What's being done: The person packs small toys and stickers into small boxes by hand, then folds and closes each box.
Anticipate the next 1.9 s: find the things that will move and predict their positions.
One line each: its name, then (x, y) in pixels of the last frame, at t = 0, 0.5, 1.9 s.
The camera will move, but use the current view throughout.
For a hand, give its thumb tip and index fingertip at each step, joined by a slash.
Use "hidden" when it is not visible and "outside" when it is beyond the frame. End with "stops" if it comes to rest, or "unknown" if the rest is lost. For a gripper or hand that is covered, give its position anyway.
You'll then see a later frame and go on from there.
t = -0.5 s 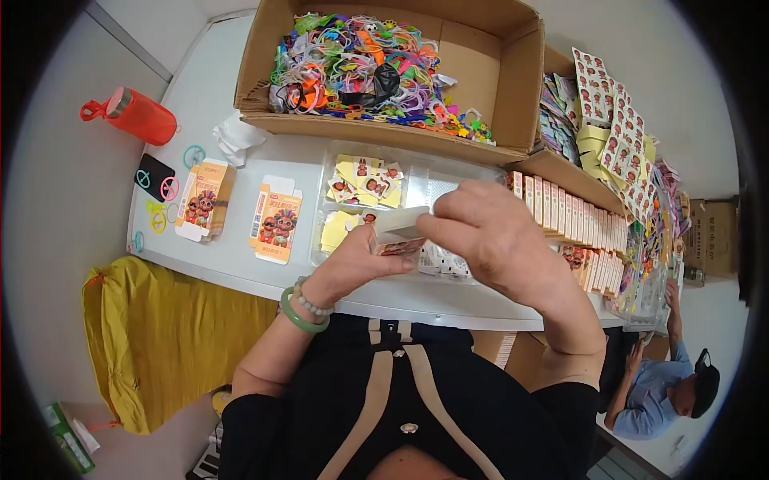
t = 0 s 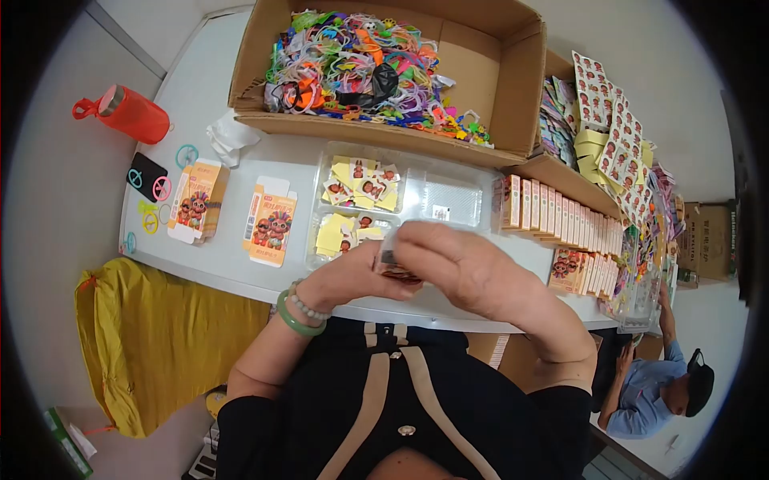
small printed toy box: (394, 259) (383, 231) (380, 222)
left hand: (410, 294)/(422, 268) (399, 262)/(402, 225) (391, 253)/(397, 223)
right hand: (430, 267)/(399, 250) (476, 128)/(461, 114) (432, 148)/(423, 124)

